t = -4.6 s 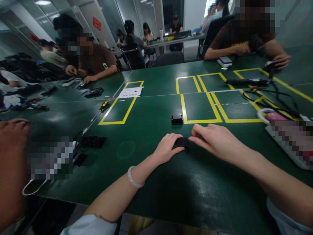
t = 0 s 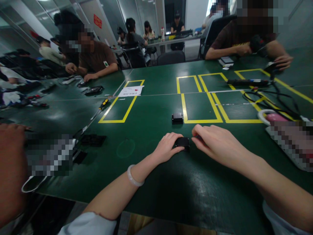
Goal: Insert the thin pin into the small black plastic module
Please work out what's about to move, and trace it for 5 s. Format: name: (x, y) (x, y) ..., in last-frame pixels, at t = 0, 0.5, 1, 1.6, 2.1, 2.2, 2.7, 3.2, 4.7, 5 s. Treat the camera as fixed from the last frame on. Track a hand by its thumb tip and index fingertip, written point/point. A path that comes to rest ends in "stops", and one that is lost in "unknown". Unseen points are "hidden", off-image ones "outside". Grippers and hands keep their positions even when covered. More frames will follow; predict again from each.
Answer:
right hand: (193, 139)/(197, 139) (188, 135)/(192, 136) (188, 136)/(193, 136) (193, 137)/(192, 135) (194, 137)/(195, 137) (192, 137)/(196, 138) (191, 136)/(196, 137) (191, 137)/(195, 138) (190, 138)/(196, 139) (193, 137)/(194, 137)

